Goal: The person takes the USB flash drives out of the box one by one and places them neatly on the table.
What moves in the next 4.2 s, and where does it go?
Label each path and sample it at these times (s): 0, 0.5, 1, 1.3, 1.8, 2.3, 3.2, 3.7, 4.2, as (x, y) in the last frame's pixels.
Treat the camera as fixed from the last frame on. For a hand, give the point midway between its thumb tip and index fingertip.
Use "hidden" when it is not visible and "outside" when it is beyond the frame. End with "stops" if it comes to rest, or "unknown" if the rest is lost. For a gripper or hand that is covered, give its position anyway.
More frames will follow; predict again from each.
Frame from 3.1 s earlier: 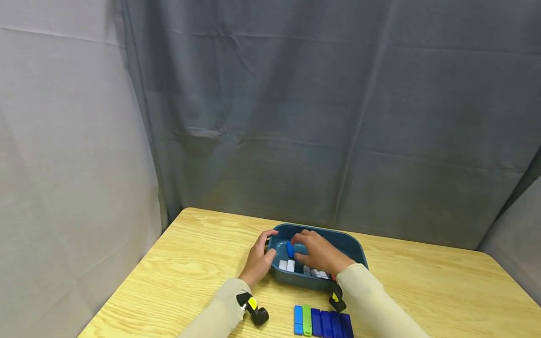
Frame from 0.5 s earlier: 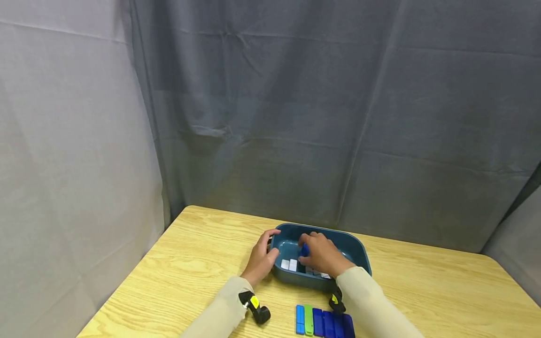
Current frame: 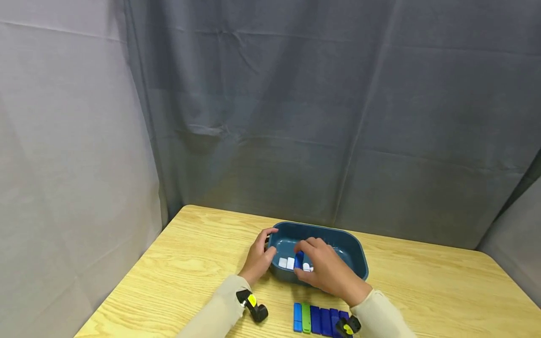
rounded blue USB flash drive: (299, 260) (291, 296) (289, 311) stops
right hand: (301, 260) (292, 295) (293, 308) (291, 312) (291, 313) (292, 312) (293, 312) (304, 288) (332, 266)

